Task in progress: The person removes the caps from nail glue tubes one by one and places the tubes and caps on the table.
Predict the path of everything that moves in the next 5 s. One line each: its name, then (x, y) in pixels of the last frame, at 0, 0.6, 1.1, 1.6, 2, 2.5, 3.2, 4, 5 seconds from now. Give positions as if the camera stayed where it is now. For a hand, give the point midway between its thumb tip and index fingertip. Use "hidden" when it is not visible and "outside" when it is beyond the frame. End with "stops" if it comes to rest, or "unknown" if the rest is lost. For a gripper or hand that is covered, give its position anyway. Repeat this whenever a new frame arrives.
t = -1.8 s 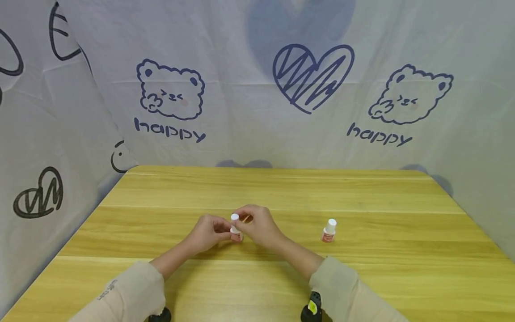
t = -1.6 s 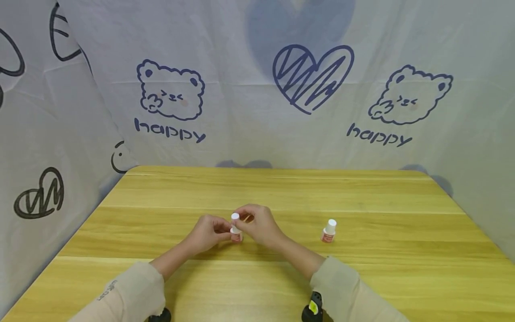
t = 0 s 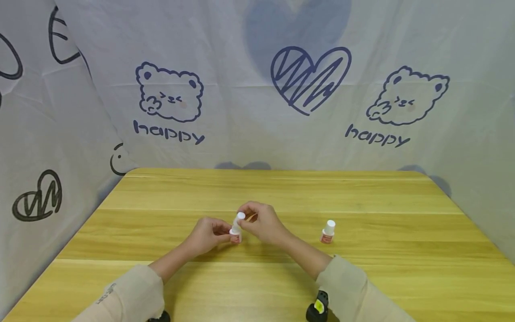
white nail glue cap: (240, 218) (244, 218) (248, 223) (249, 225) (252, 225) (255, 226) (254, 227) (254, 230) (255, 234)
right hand: (237, 216) (242, 217) (243, 224) (243, 225) (245, 224) (247, 224) (248, 225) (251, 228) (252, 232)

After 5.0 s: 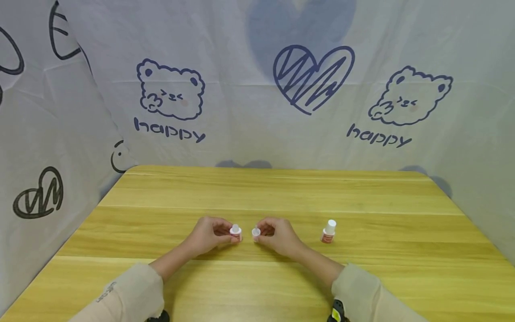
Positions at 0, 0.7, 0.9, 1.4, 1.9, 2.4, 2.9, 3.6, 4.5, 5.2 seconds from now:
left hand: (235, 231) (236, 228) (234, 223) (237, 201) (263, 194) (289, 201) (305, 213) (313, 224) (325, 231) (326, 230)
right hand: (253, 231) (254, 231) (256, 229) (269, 216) (294, 207) (313, 209) (321, 213) (324, 219) stops

